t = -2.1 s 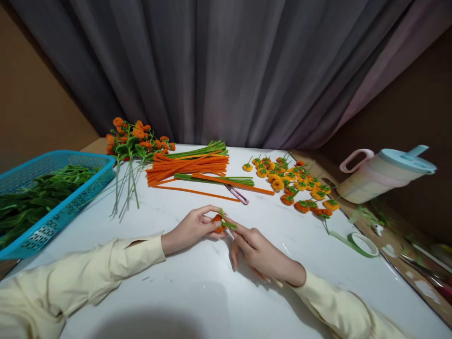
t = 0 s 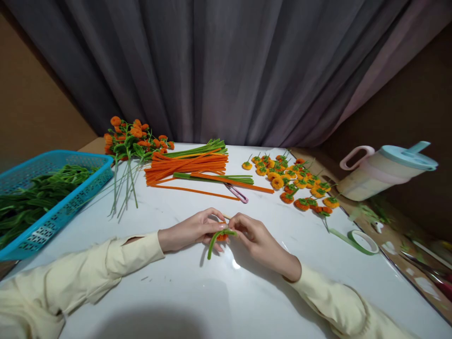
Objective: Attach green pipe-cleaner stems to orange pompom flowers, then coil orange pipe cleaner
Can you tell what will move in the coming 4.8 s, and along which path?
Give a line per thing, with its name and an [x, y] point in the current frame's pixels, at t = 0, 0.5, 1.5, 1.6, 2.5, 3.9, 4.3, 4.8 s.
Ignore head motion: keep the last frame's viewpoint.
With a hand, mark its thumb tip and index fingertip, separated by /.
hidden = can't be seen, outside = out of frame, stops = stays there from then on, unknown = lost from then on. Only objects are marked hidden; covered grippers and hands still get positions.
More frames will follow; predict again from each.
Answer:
orange pompom flower: [222, 234] [223, 223] [222, 220] [221, 219] [226, 226] [226, 209] [229, 219] [227, 224]
green pipe-cleaner stem: [218, 236] [226, 234] [224, 232] [222, 231] [221, 227] [229, 218] [226, 216] [224, 222]
thin wooden stick: [227, 218] [224, 215] hidden hidden hidden [264, 234] hidden hidden
left hand: [229, 224]/[225, 223] [228, 231]/[227, 242] [227, 223]/[232, 225] [226, 223]/[230, 228] [225, 219]/[221, 226] [230, 217]/[235, 216] [229, 214]/[235, 216] [229, 217]/[234, 223]
right hand: [231, 227]/[230, 233] [233, 225]/[233, 229] [228, 223]/[232, 227] [227, 225]/[232, 226] [232, 220]/[234, 224] [232, 211]/[238, 219] [235, 213]/[240, 223] [246, 221]/[234, 224]

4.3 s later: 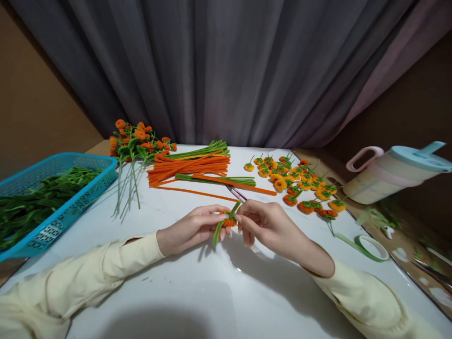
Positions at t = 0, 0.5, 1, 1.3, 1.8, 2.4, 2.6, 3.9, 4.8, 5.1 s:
orange pompom flower: [229, 221] [227, 227] [227, 239] [226, 238] [225, 235] [226, 246] [230, 231] [224, 249] [219, 219] [226, 209]
green pipe-cleaner stem: [226, 218] [224, 225] [231, 222] [229, 219] [232, 222] [230, 229] [229, 226] [223, 242] [227, 228] [233, 221]
thin wooden stick: hidden hidden hidden hidden hidden [239, 228] [238, 227] [229, 220] hidden hidden
left hand: [229, 217]/[235, 218] [229, 220]/[233, 226] [225, 231]/[221, 233] [224, 228]/[224, 226] [225, 233]/[227, 230] [232, 229]/[226, 242] [229, 219]/[223, 227] [236, 239]/[227, 241] [222, 222]/[229, 220] [219, 217]/[221, 216]
right hand: [234, 216]/[240, 226] [245, 224]/[233, 227] [233, 230]/[237, 240] [231, 231]/[233, 239] [229, 231]/[237, 245] [244, 253]/[242, 260] [245, 237]/[248, 253] [242, 254]/[240, 262] [235, 221]/[235, 229] [240, 216]/[241, 227]

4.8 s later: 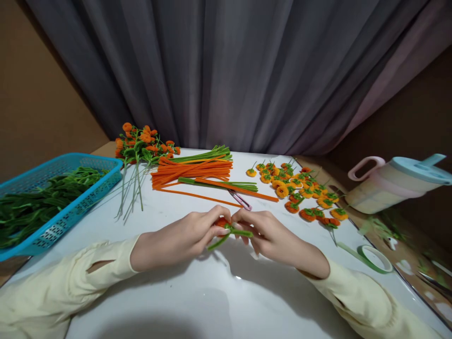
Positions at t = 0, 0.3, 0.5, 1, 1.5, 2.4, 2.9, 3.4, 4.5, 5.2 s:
orange pompom flower: [222, 223] [229, 214] [230, 212] [229, 216] [229, 226] [227, 229] [226, 230] [230, 243] [230, 240] [226, 227]
green pipe-cleaner stem: [230, 233] [236, 226] [232, 226] [227, 228] [226, 234] [225, 238] [227, 230] [232, 249] [240, 241] [233, 227]
thin wooden stick: hidden hidden hidden hidden hidden hidden [243, 231] [254, 232] [254, 232] [244, 228]
left hand: [225, 227]/[232, 225] [222, 222]/[225, 221] [222, 215]/[224, 218] [218, 218]/[223, 228] [226, 221]/[228, 228] [223, 226]/[224, 235] [226, 225]/[233, 221] [233, 238]/[232, 241] [236, 249]/[236, 240] [229, 223]/[225, 220]
right hand: [238, 226]/[238, 234] [243, 221]/[244, 233] [240, 218]/[242, 233] [238, 222]/[239, 234] [247, 232]/[238, 237] [245, 240]/[235, 238] [250, 236]/[250, 249] [235, 252]/[238, 265] [244, 241]/[244, 254] [245, 228]/[242, 230]

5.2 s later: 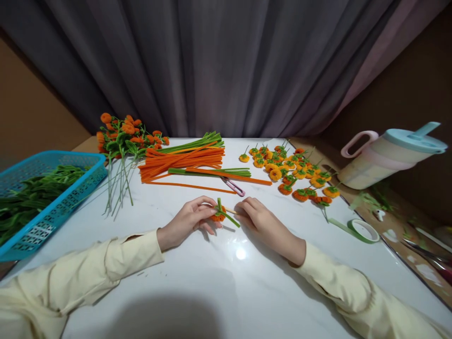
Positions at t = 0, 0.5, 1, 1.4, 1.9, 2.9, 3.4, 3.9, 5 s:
orange pompom flower: [218, 214] [211, 198] [210, 198] [207, 197] [211, 202] [214, 204] [213, 200] [209, 211] [216, 216]
green pipe-cleaner stem: [225, 214] [217, 202] [218, 204] [216, 200] [214, 196] [212, 205] [214, 193] [213, 200] [218, 209]
thin wooden stick: [237, 214] [233, 213] [251, 232] [245, 232] [249, 229] [251, 223] [252, 221] [227, 208] [244, 210]
left hand: [220, 210]/[217, 208] [212, 205]/[207, 205] [212, 206]/[213, 203] [211, 202]/[206, 192] [215, 201]/[210, 189] [214, 201]/[222, 198] [211, 197]/[216, 192] [208, 205]/[220, 207] [225, 220]/[219, 239]
right hand: [238, 213]/[236, 215] [235, 217]/[226, 223] [221, 206]/[216, 208] [219, 205]/[214, 203] [218, 205]/[220, 215] [231, 211]/[210, 196] [226, 202]/[218, 193] [229, 208]/[225, 209] [230, 226]/[225, 217]

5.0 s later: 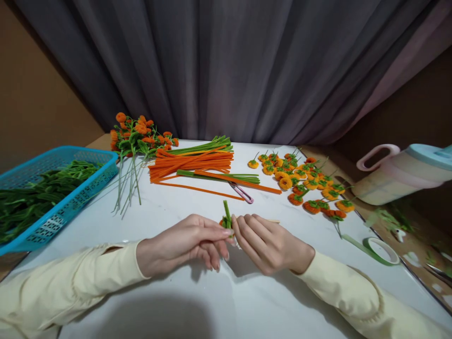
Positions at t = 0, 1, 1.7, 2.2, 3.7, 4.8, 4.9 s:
orange pompom flower: [225, 224] [223, 222] [230, 219] [225, 225] [222, 233] [229, 236] [229, 236]
green pipe-cleaner stem: [227, 217] [231, 226] [231, 222] [227, 220] [226, 231] [233, 232] [233, 231]
thin wooden stick: [254, 220] [240, 219] hidden hidden [231, 220] [251, 220] [251, 220]
left hand: [234, 229]/[228, 249] [230, 228]/[228, 224] [224, 221]/[230, 218] [223, 211]/[223, 218] [223, 219]/[224, 229] [235, 235]/[234, 231] [234, 235]/[234, 230]
right hand: [238, 236]/[234, 225] [243, 237]/[242, 242] [237, 226]/[240, 229] [228, 225]/[234, 233] [234, 232]/[236, 241] [242, 241]/[237, 242] [244, 240]/[237, 244]

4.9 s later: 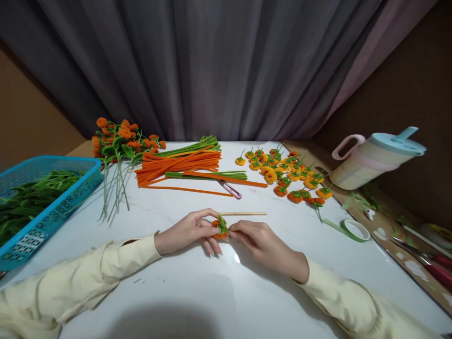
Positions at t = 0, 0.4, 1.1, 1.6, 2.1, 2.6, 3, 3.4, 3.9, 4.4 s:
orange pompom flower: [220, 231] [218, 231] [216, 240] [212, 246] [211, 249] [214, 236] [218, 234] [219, 220] [216, 217] [210, 216]
green pipe-cleaner stem: [223, 226] [223, 223] [221, 238] [221, 240] [219, 242] [225, 224] [227, 225] [229, 231] [229, 229] [223, 223]
left hand: [224, 229]/[225, 225] [226, 225]/[224, 228] [227, 237]/[221, 236] [224, 241]/[220, 240] [220, 244]/[220, 245] [220, 229]/[220, 228] [225, 232]/[221, 232] [217, 230]/[225, 226] [213, 227]/[219, 224] [212, 228]/[210, 229]
right hand: [234, 233]/[228, 237] [236, 235]/[224, 224] [229, 242]/[228, 244] [234, 234]/[221, 234] [227, 245]/[218, 241] [225, 232]/[225, 231] [233, 235]/[231, 243] [227, 230]/[237, 245] [225, 234]/[232, 243] [226, 228]/[232, 235]

